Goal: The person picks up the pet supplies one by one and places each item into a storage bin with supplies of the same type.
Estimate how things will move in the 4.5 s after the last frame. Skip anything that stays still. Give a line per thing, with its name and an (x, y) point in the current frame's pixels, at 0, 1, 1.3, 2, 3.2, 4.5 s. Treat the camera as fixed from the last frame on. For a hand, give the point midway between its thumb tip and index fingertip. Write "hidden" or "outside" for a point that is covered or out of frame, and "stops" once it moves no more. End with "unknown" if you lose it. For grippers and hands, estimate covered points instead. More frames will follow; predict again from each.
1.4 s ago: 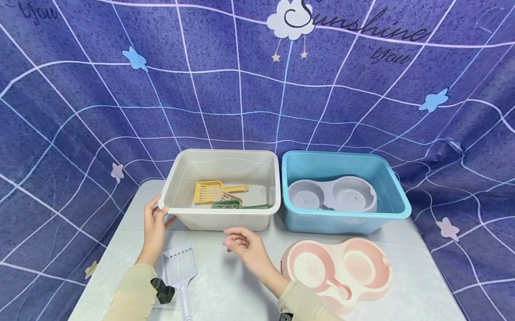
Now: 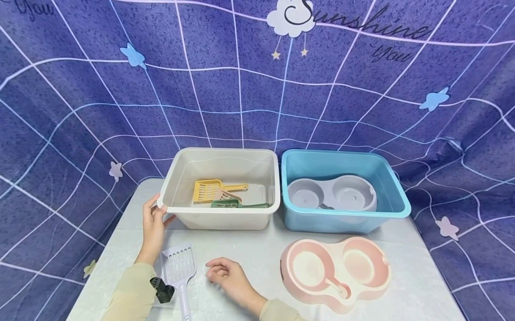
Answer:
lavender litter scoop: (180, 274) (180, 274) (180, 274) (180, 273) (186, 268) (208, 264)
right hand: (201, 271) (187, 292) (183, 293) (176, 295) (183, 286) (208, 283)

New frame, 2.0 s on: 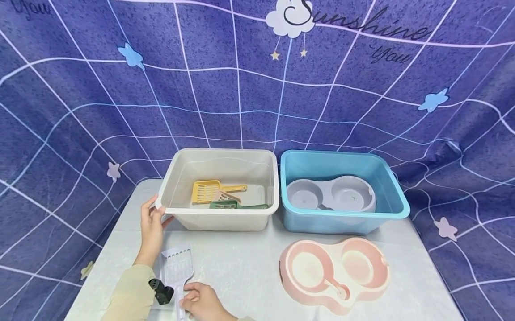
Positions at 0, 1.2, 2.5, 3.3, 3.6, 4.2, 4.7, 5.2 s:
lavender litter scoop: (179, 275) (185, 270) (206, 266) (215, 265) (217, 262) (218, 255) (219, 249) (220, 239)
right hand: (174, 297) (182, 288) (207, 285) (218, 288) (221, 285) (225, 280) (226, 272) (225, 262)

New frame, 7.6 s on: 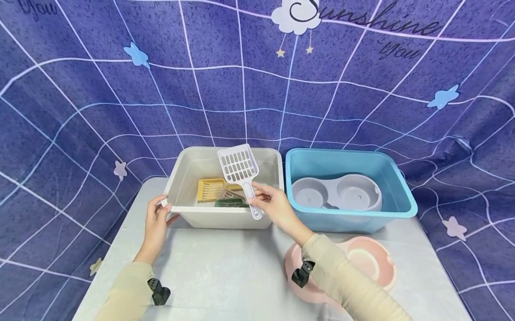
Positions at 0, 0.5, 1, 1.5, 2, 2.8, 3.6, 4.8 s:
lavender litter scoop: (241, 173) (243, 165) (242, 168) (241, 169) (242, 174) (230, 193) stops
right hand: (244, 192) (243, 183) (241, 182) (242, 183) (241, 183) (244, 181) (252, 186) (283, 198)

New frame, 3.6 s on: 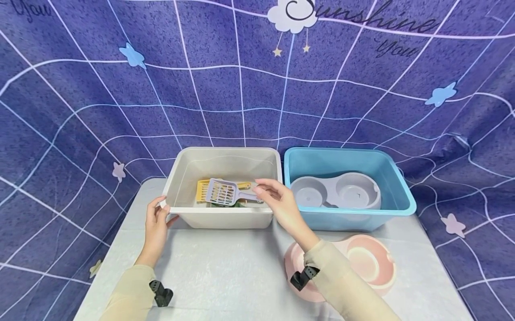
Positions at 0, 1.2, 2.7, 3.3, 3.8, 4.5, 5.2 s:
right hand: (250, 186) (281, 197) (329, 197) (352, 198) (380, 200) (411, 203) (419, 204)

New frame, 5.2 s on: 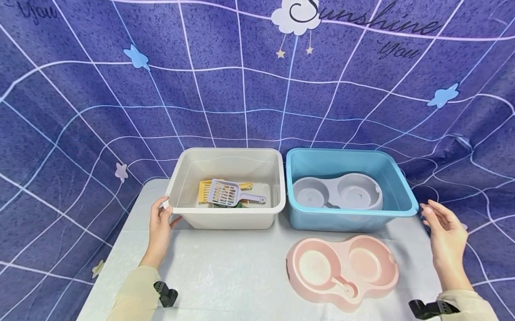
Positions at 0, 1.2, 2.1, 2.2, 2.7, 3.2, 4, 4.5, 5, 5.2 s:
left hand: (163, 201) (163, 201) (161, 202) (160, 203) (160, 213) (179, 229) (242, 246) (263, 252) (277, 257) (279, 255)
right hand: (421, 204) (406, 202) stops

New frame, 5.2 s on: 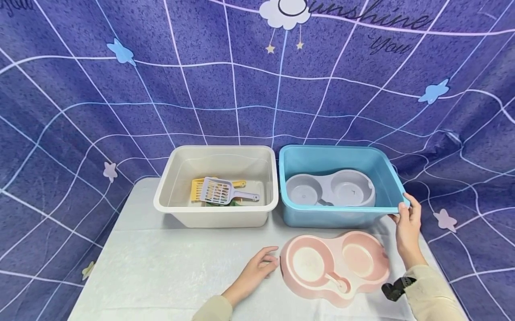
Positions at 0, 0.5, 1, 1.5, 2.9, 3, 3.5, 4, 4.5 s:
pink double pet bowl: (335, 264) (334, 264) (335, 264) (335, 264) (324, 265) (321, 264) (312, 264) (309, 262) (312, 256)
left hand: (272, 253) (279, 253) (286, 251) (286, 249) (273, 245) (270, 244) (258, 243) (249, 242) (243, 236)

